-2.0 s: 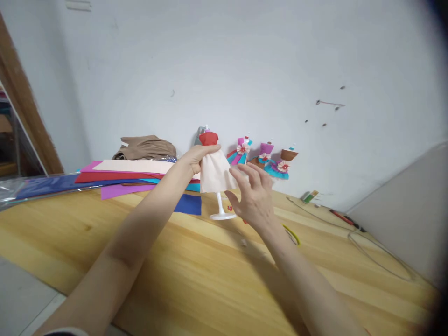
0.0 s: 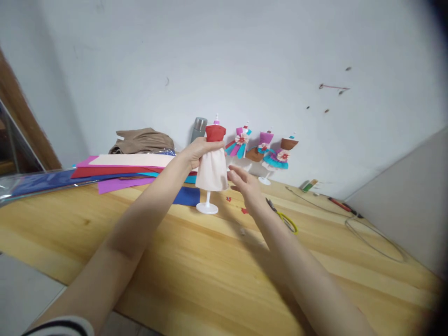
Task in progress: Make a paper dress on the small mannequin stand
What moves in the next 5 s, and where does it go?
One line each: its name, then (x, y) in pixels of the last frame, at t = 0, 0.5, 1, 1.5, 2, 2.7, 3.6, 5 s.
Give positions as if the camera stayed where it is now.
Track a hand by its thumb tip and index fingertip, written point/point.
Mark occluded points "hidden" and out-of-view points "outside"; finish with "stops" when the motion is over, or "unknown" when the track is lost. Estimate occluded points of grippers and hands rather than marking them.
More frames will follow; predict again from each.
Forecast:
small mannequin with red and pale pink paper dress: (213, 165) (217, 175) (214, 174) (214, 173) (205, 163) (203, 161) (227, 158) (225, 158)
left hand: (228, 143)/(225, 146) (236, 161)/(232, 159) (230, 160)/(225, 158) (226, 163)/(224, 159) (214, 150)/(212, 148) (208, 146)/(204, 148) (235, 144)/(230, 146) (235, 148)/(230, 149)
right hand: (226, 171)/(225, 167) (217, 191)/(218, 188) (215, 191)/(217, 189) (212, 196)/(216, 196) (213, 202)/(218, 206) (224, 197)/(227, 202) (232, 177)/(236, 187) (231, 181)/(229, 185)

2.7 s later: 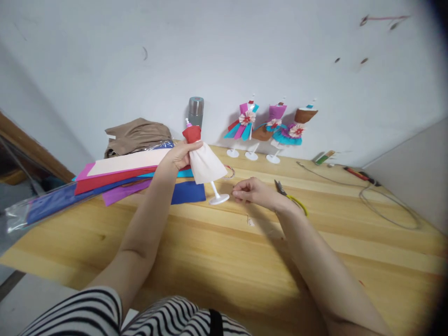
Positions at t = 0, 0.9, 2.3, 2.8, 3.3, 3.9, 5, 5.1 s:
small mannequin with red and pale pink paper dress: (204, 161) (230, 155) (227, 154) (226, 158) (223, 158) (223, 157) (227, 160) (226, 159)
left hand: (206, 143)/(202, 144) (238, 139)/(232, 139) (238, 143)/(232, 143) unknown
right hand: (230, 198)/(234, 201) (237, 177)/(243, 184) (236, 179)/(234, 181) (232, 173)/(241, 180) (228, 178)/(237, 183) (227, 179)/(229, 183) (220, 178)/(228, 187) (220, 179)/(227, 187)

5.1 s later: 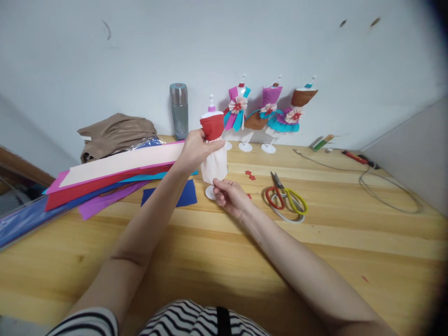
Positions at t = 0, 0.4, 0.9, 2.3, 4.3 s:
small mannequin with red and pale pink paper dress: (214, 157) (196, 148) (204, 161) (204, 188) (202, 200)
scissors with red and yellow handles: (283, 196) (283, 196) (283, 196) (281, 194) (268, 240)
left hand: (224, 142)/(216, 144) (200, 129)/(196, 129) (209, 140)/(208, 141) (211, 170)/(212, 173) (213, 178)/(214, 182)
right hand: (209, 179)/(218, 188) (219, 180)/(223, 185) (221, 177)/(222, 183) (273, 201)/(278, 197) (250, 247)/(243, 243)

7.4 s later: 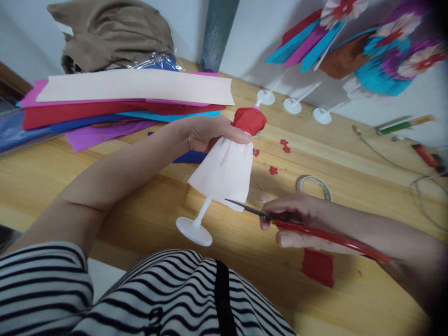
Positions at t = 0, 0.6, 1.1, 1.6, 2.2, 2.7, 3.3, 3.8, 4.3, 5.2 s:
small mannequin with red and pale pink paper dress: (226, 167) (227, 168) (229, 170) (231, 172) (230, 174) (230, 175) (231, 174) (232, 175) (234, 176) (236, 178)
scissors with red and yellow handles: (297, 227) (297, 228) (297, 230) (293, 229) (296, 230) (296, 230) (295, 231) (296, 232) (294, 232) (289, 233)
left hand: (249, 142)/(250, 149) (254, 144)/(252, 151) (253, 145)/(254, 150) (255, 147)/(254, 152) (256, 150)/(254, 153) (256, 151)/(254, 154) (257, 151)/(253, 153) (259, 151)/(254, 154) (260, 151)/(254, 153) (261, 155)/(258, 157)
right hand: (273, 247)/(273, 236) (270, 246)/(275, 239) (272, 254)/(265, 236) (267, 247)/(264, 237) (269, 251)/(273, 240) (267, 249)/(275, 242) (281, 265)/(261, 242) (279, 257)/(262, 241) (276, 257)/(259, 241) (267, 253)/(253, 240)

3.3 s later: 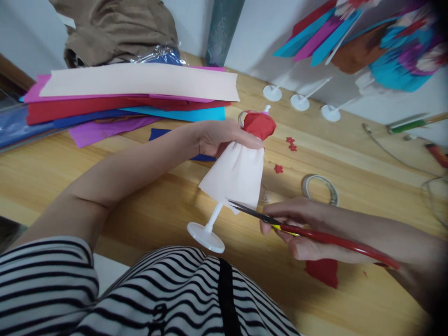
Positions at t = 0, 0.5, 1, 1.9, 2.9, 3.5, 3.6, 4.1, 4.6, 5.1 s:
small mannequin with red and pale pink paper dress: (236, 172) (238, 172) (239, 173) (241, 176) stops
scissors with red and yellow handles: (303, 231) (304, 232) (302, 232) (296, 233) (295, 232) (294, 233) (293, 233) (290, 230) stops
left hand: (264, 148)/(259, 151) (266, 148)/(260, 151) (268, 148)/(261, 151) (268, 153)/(264, 155) (263, 153)/(262, 155) (264, 153)/(264, 155) (264, 152)/(265, 155) (265, 155)/(264, 155) stops
right hand: (288, 265)/(266, 241) (287, 257)/(268, 240) (283, 257)/(264, 240) (273, 253)/(258, 239) (273, 252)/(277, 244) (275, 251)/(268, 243) (276, 252)/(267, 244) (269, 245)/(270, 242) (270, 247)/(270, 241) (265, 249)/(268, 242)

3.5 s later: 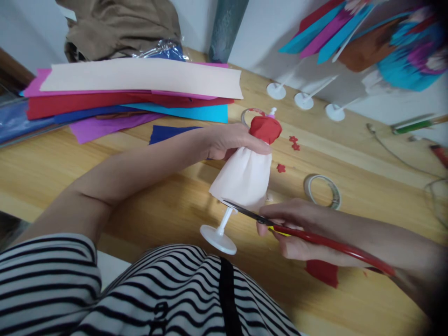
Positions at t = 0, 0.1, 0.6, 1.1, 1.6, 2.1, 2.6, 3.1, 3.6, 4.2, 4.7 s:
small mannequin with red and pale pink paper dress: (245, 175) (246, 175) (245, 176) (245, 177) (245, 177) (245, 175) (241, 155) (241, 144) (239, 142) (238, 129) (244, 128)
scissors with red and yellow handles: (298, 233) (297, 233) (294, 230) (293, 230) (293, 230) (292, 234) (302, 233) (266, 230) (261, 243) (257, 234) (262, 231)
left hand: (268, 152)/(268, 154) (267, 151)/(269, 153) (269, 154)/(267, 154) (271, 155)/(268, 156) (269, 155)/(268, 155) (270, 154)/(267, 154) (264, 123)/(267, 130) (256, 113)/(260, 122) (260, 112)/(261, 118) (257, 91)/(260, 106) (258, 85)/(260, 96)
right hand: (279, 250)/(270, 243) (280, 251)/(269, 243) (273, 245)/(273, 241) (274, 247)/(272, 241) (268, 248)/(270, 241) (275, 263)/(281, 246) (282, 242)/(282, 231) (259, 226)/(257, 211) (260, 235)/(246, 222) (266, 242)/(243, 227) (263, 216)/(259, 215)

